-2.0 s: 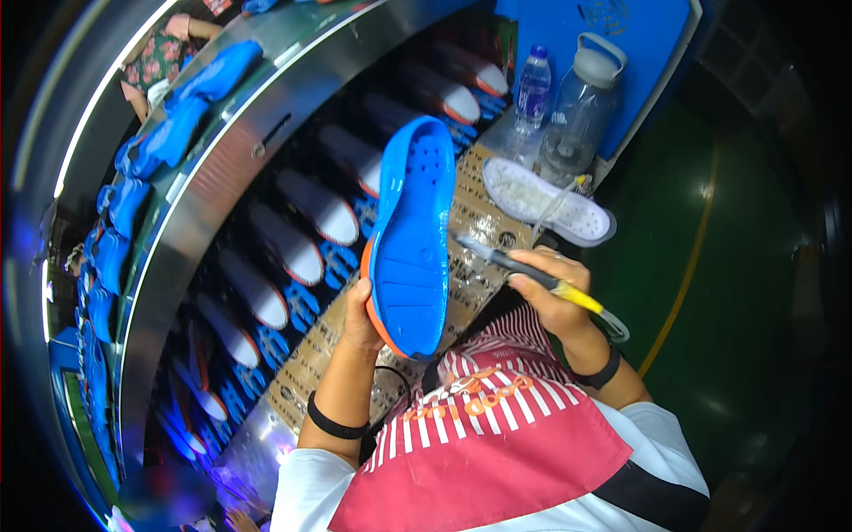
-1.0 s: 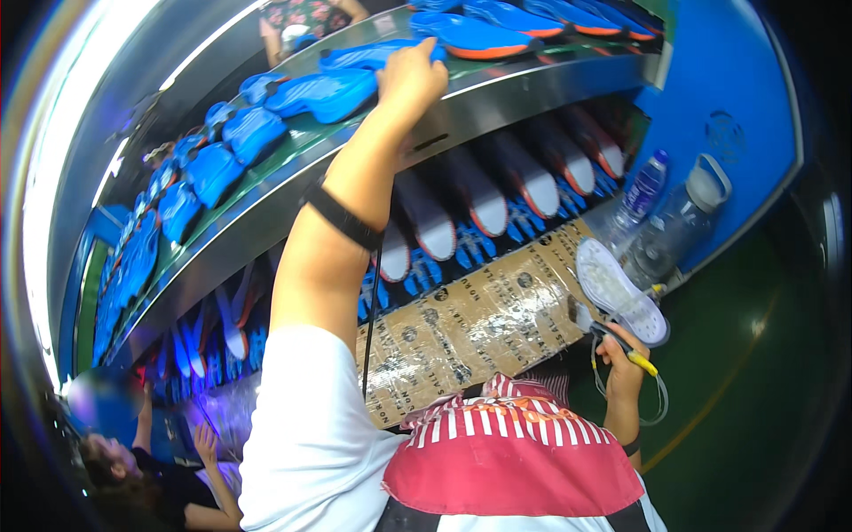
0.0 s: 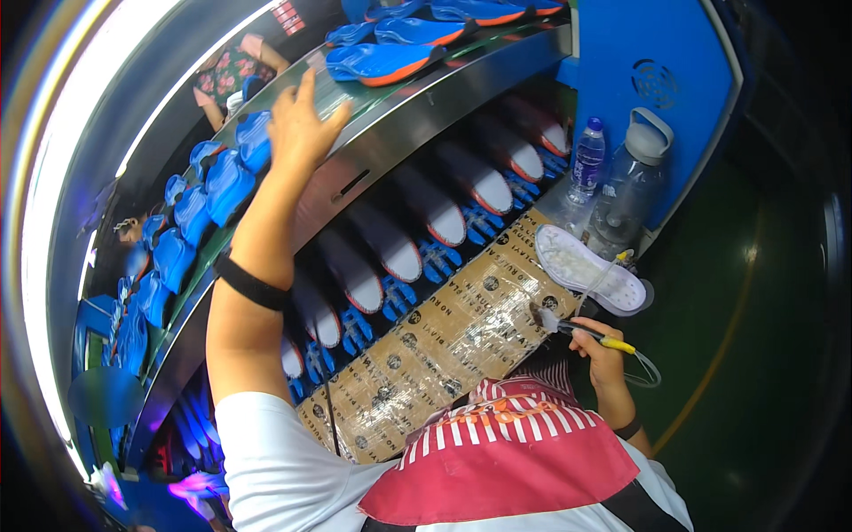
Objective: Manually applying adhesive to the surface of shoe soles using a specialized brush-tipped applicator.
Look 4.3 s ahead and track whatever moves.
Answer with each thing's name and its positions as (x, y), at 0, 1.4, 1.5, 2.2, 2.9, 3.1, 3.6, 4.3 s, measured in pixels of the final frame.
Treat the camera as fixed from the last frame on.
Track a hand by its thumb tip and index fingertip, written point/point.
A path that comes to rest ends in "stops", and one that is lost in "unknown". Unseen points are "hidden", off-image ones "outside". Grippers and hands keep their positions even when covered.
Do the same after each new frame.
glue brush with black and yellow handle: (580, 331) (579, 330) (580, 331) (569, 318) (496, 350) (499, 353) (472, 398) (488, 411)
blue and orange shoe sole: (257, 137) (326, 175) (328, 176) (448, 272) (443, 298) (415, 301) (371, 311) (451, 310)
left hand: (346, 108)/(312, 72) (246, 229)/(264, 195) (267, 217)/(298, 184) (425, 296)/(478, 289) (432, 343)/(473, 323) (420, 332)/(462, 314) (380, 344)/(432, 312) (407, 333)/(434, 336)
right hand: (576, 332)/(573, 321) (574, 332)/(569, 320) (576, 332)/(570, 320) (561, 322)/(552, 305) (486, 352)/(481, 331) (485, 362)/(477, 342) (465, 405)/(452, 386) (477, 421)/(462, 414)

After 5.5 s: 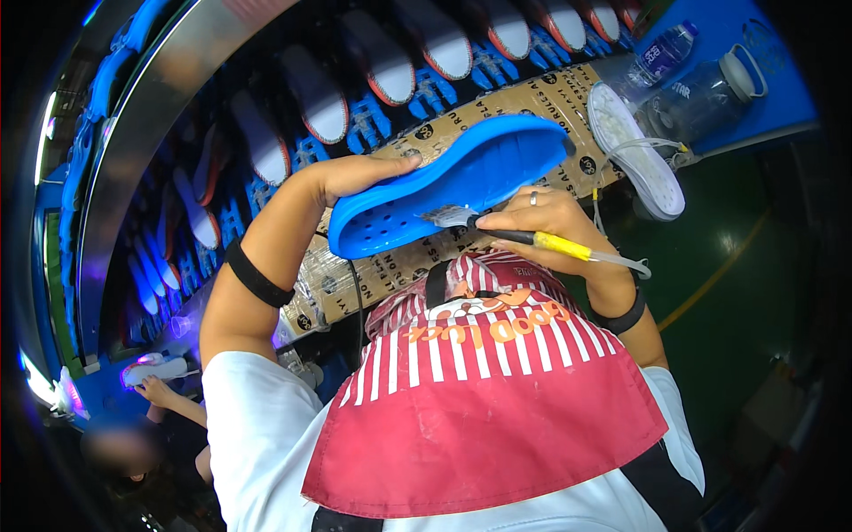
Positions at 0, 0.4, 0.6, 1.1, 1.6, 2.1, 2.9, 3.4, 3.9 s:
glue brush with black and yellow handle: (506, 231) (529, 214) (530, 209) (516, 158) (485, 144) (503, 163) (482, 233) (473, 271) (503, 284)
blue and orange shoe sole: (450, 186) (376, 116) (407, 176) (427, 162) (451, 129) (432, 115) (394, 96) (378, 84) (423, 102)
left hand: (419, 163)/(425, 191) (353, 151)/(399, 139) (331, 184)/(392, 157) (371, 187)/(442, 168) (381, 167)/(445, 135) (366, 166)/(416, 131) (332, 170)/(417, 102) (302, 176)/(398, 87) (308, 159)/(403, 92)
right hand: (500, 253)/(486, 235) (516, 231)/(510, 206) (518, 225)/(514, 198) (496, 162)/(490, 139) (470, 147)/(473, 119) (466, 177)/(469, 145) (463, 257)/(457, 221) (462, 286)/(448, 251) (484, 302)/(466, 278)

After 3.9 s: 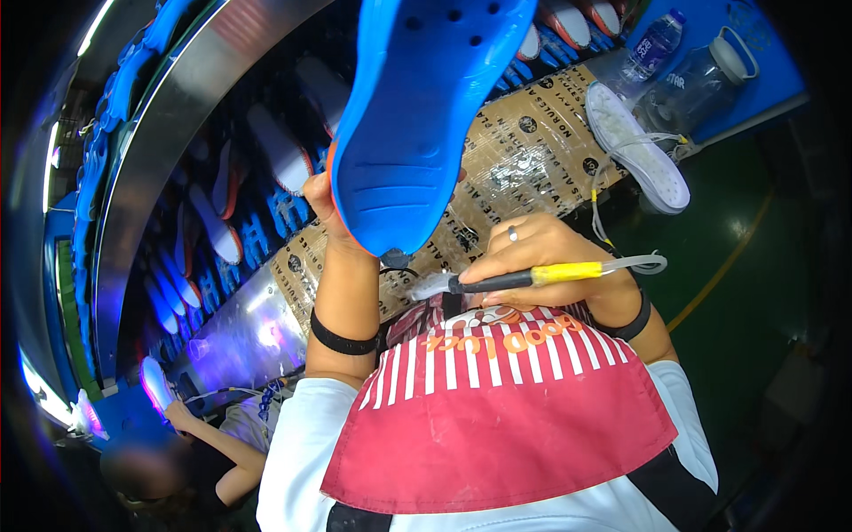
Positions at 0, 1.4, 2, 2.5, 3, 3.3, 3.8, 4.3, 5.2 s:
glue brush with black and yellow handle: (503, 281) (501, 272) (556, 198) (635, 198) (624, 203) (619, 203) (619, 203) (633, 191) (564, 235)
blue and orange shoe sole: (415, 113) (447, 190) (466, 172) outside hidden hidden hidden hidden hidden
blue and orange shoe sole: hidden hidden hidden outside outside hidden outside (484, 118) (458, 118)
left hand: (313, 170)/(399, 107) (384, 154)/(426, 169) (407, 176)/(449, 161) outside unknown
right hand: (486, 301)/(466, 276) (485, 289)/(472, 262) (549, 199)/(550, 174) (629, 202)/(626, 180) (617, 204)/(613, 184) (613, 204)/(607, 185) (618, 207)/(613, 187) (623, 197)/(619, 162) (530, 242)/(532, 207)

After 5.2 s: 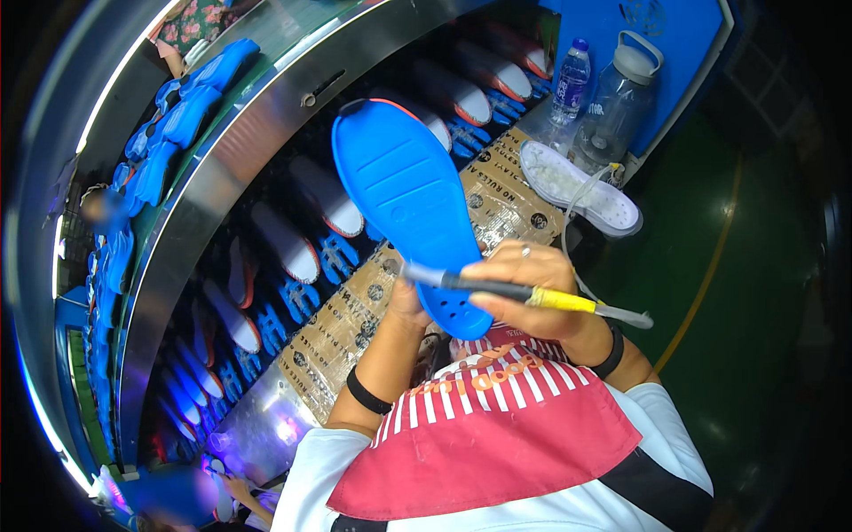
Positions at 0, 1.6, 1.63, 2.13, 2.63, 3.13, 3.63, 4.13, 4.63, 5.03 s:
glue brush with black and yellow handle: (498, 289) (468, 340) (468, 337) (470, 319) (494, 312) (505, 287) (481, 238) (443, 257) (427, 277) (424, 311)
blue and orange shoe sole: (410, 213) (455, 260) (453, 259) (439, 277) (418, 263) (396, 284) (421, 263) (412, 245) (392, 232) (368, 234)
left hand: (400, 246)/(457, 231) (434, 240)/(449, 260) (435, 244)/(447, 263) (427, 260)/(430, 272) (396, 249)/(417, 265) (347, 296)/(394, 270) (384, 290)/(442, 266) (371, 290)/(411, 254) (357, 283)/(391, 245) (335, 291)/(386, 234)
right hand: (474, 300)/(467, 273) (460, 348)/(442, 337) (460, 348)/(444, 336) (464, 334)/(449, 324) (488, 325)/(474, 309) (499, 299)/(491, 279) (462, 247)/(458, 230) (426, 261)/(422, 241) (414, 286)/(407, 263) (415, 328)/(403, 307)

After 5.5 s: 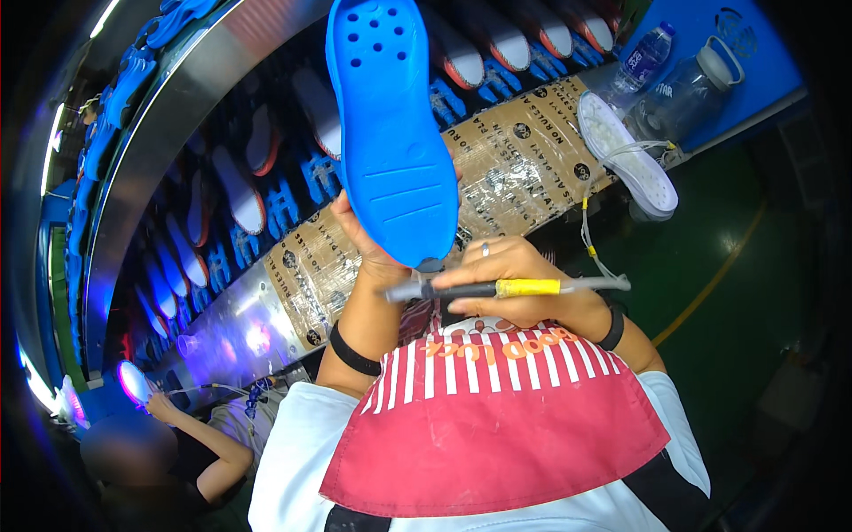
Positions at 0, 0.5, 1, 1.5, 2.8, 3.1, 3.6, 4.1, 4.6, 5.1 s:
glue brush with black and yellow handle: (471, 289) (482, 286) (505, 286) (490, 275) (548, 207) (563, 214) (638, 222) (621, 221) (569, 201) (596, 216)
blue and orange shoe sole: (391, 130) (393, 119) (445, 129) (498, 186) (472, 200) (469, 186) outside outside stops
left hand: (336, 186)/(413, 135) (331, 171)/(411, 115) (349, 153)/(403, 120) (428, 143)/(469, 158) (408, 173)/(446, 177) (414, 178)/(449, 172) outside unknown
right hand: (459, 312)/(440, 286) (468, 307)/(453, 278) (485, 297)/(473, 274) (477, 291)/(464, 271) (539, 207)/(534, 192) (553, 213)/(556, 191) (628, 221)/(627, 201) (616, 218)/(614, 201) (560, 207)/(556, 187) (590, 215)/(589, 199)

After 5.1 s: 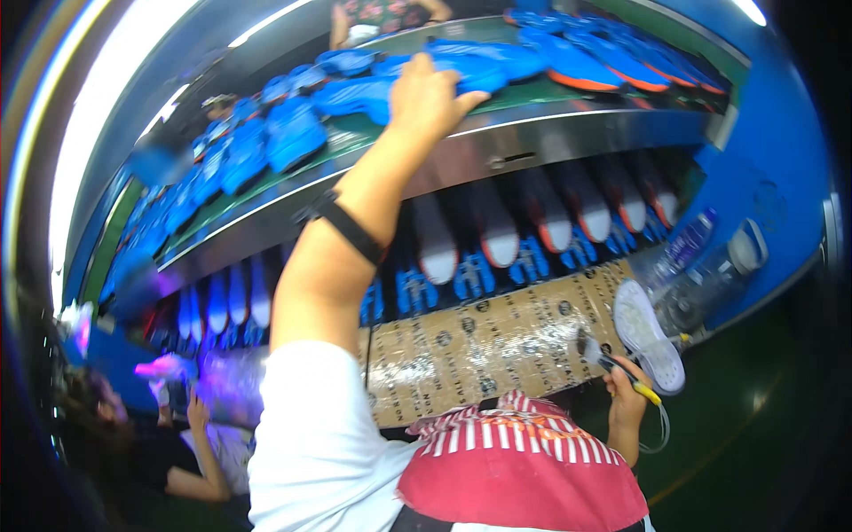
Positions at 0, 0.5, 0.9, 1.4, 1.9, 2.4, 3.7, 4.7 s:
glue brush with black and yellow handle: (618, 370) (607, 359) (611, 372) (617, 389) (628, 389) (663, 412) (663, 371) (651, 297)
blue and orange shoe sole: (487, 60) (487, 60) (487, 60) (487, 60) (487, 60) (491, 65) (503, 123) (580, 302)
blue and orange shoe sole: (446, 74) (432, 73) (415, 71) (400, 80) (410, 84) stops
left hand: (478, 100)/(449, 83) (438, 111)/(424, 87) (461, 106)/(473, 92) (399, 118)/(414, 104) (561, 125)/(541, 67) (601, 92)/(553, 44) (493, 127)/(533, 114) (560, 332)/(598, 336)
right hand: (614, 369)/(615, 358) (604, 357)/(604, 346) (607, 370)/(607, 359) (613, 388)/(613, 377) (626, 389)/(625, 378) (661, 410)/(660, 400) (661, 371)/(658, 360) (634, 298)/(641, 274)

